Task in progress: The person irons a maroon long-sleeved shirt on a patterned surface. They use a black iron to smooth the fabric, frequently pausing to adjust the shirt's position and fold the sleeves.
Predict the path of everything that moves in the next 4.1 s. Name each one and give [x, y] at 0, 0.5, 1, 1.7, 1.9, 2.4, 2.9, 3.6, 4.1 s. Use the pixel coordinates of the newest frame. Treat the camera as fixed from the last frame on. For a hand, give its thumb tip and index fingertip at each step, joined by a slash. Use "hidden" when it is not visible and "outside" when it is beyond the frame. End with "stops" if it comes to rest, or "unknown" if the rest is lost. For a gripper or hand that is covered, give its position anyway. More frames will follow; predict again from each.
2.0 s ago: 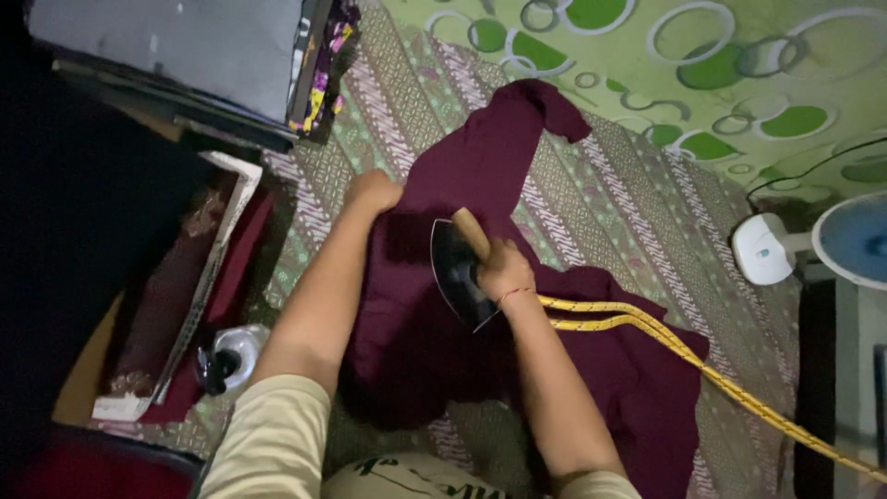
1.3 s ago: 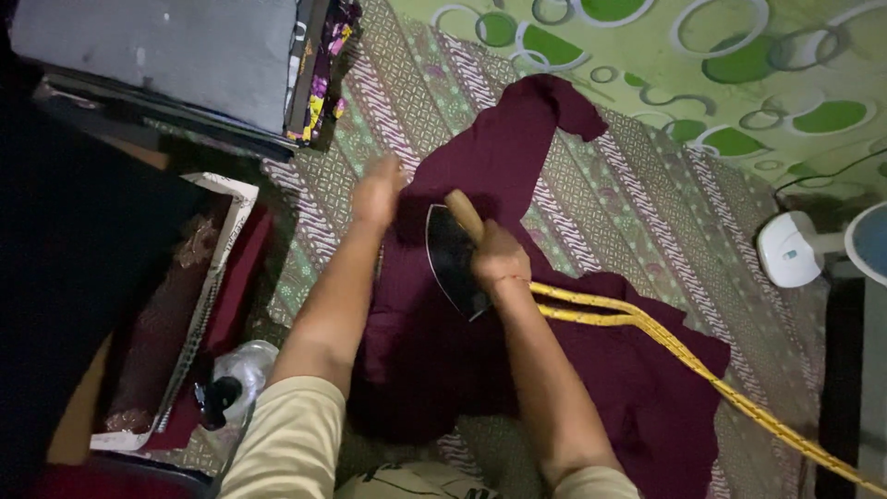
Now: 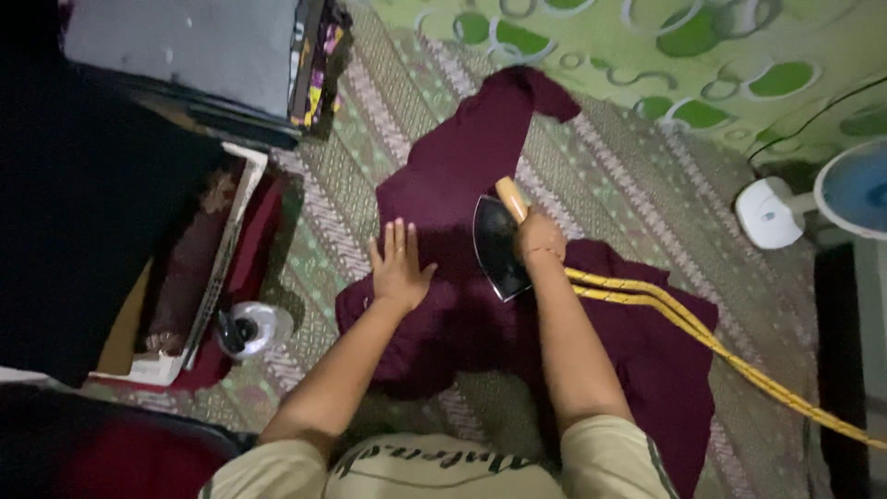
black iron with wooden handle and yellow hose: [507, 243] [476, 268] [500, 290] [734, 357] [753, 372] [762, 337] stops
maroon long-sleeved shirt: [516, 284] [516, 284] [516, 284] [516, 284] [499, 299] [511, 259] [523, 238] [537, 256] [530, 263]
left hand: [436, 267]/[412, 228] [411, 289]/[387, 253] [421, 286]/[385, 262] [454, 299]/[433, 273] [375, 289]/[346, 269] [347, 269]/[339, 265] [380, 281]/[365, 233] [454, 289]/[438, 260] [365, 300]/[360, 300]
right hand: [529, 220]/[532, 217] [494, 242]/[491, 232] [506, 261]/[499, 253] [751, 344]/[756, 331] [775, 363]/[781, 355] [532, 217]/[529, 207] [424, 157]/[412, 151] [422, 170]/[416, 166] [404, 160]/[401, 152]

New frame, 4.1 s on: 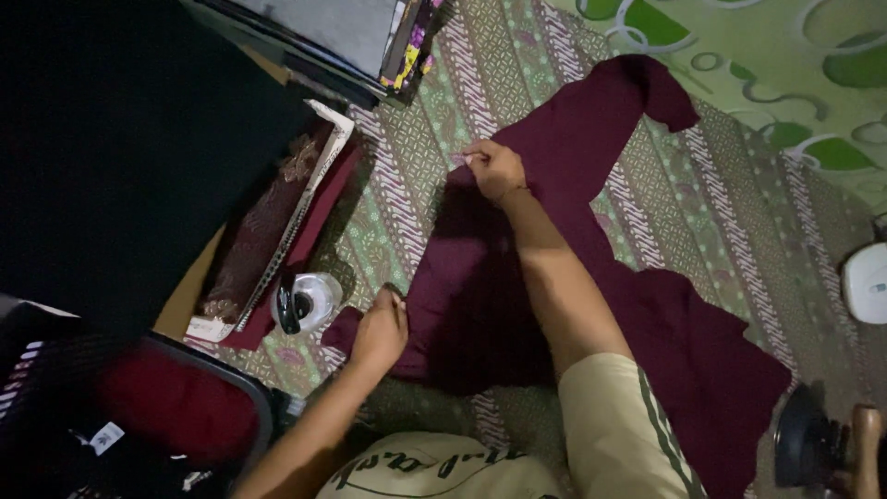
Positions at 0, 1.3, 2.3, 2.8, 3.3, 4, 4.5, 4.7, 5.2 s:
maroon long-sleeved shirt: [575, 298] [538, 299] [557, 319] [559, 300] [562, 295] [574, 304] [564, 304] stops
left hand: [400, 308]/[395, 306] [418, 276]/[414, 269] [404, 267]/[376, 249] [383, 288]/[366, 272] [390, 236]/[365, 228] [407, 366]/[407, 338] [396, 263]/[383, 258] [395, 255]/[386, 253] [419, 247]/[391, 226]
right hand: [469, 162]/[468, 152] [538, 366]/[546, 361] [567, 267]/[577, 255] [527, 371]/[523, 355] [532, 375]/[518, 355] [534, 386]/[531, 373] [505, 377]/[508, 359] [504, 378]/[507, 361] [500, 385]/[503, 366]

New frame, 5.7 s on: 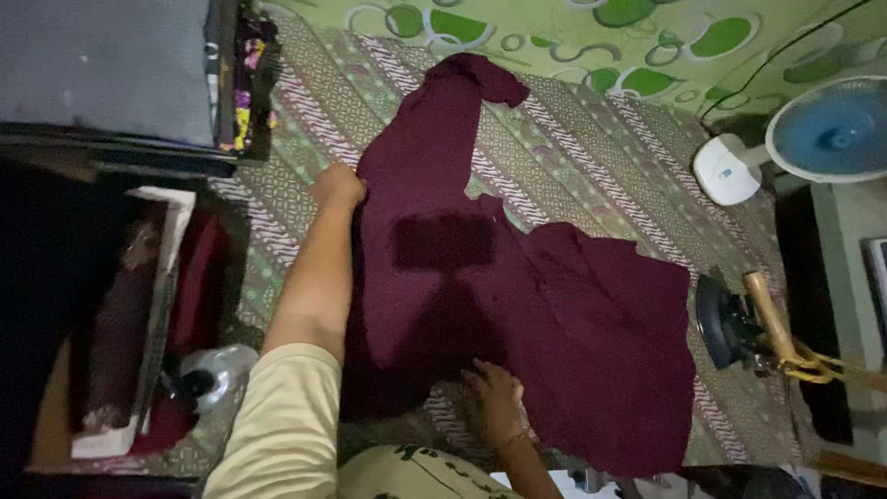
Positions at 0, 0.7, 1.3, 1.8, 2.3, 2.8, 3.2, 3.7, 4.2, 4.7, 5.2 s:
maroon long-sleeved shirt: [492, 291] [501, 300] [476, 276] [512, 319] [499, 306] [485, 319] [473, 310] [476, 295] [472, 299] [475, 295] [473, 286]
left hand: [359, 186]/[344, 185] [374, 195]/[353, 172] [460, 327]/[446, 286] [459, 291]/[433, 275] [459, 296]/[439, 285] [463, 372]/[471, 330] [465, 363]/[479, 348] [454, 342]/[453, 332] [452, 342]/[450, 337] [460, 344]/[457, 338] [466, 246]/[466, 234]
right hand: [468, 398]/[465, 374] [523, 308]/[526, 299] [563, 204]/[568, 203] [634, 385]/[615, 346] [666, 445]/[668, 430] [633, 495]/[626, 478] [659, 438]/[647, 408] [586, 265]/[597, 260] [612, 267]/[619, 271] [536, 289]/[542, 294] [602, 197]/[607, 208]

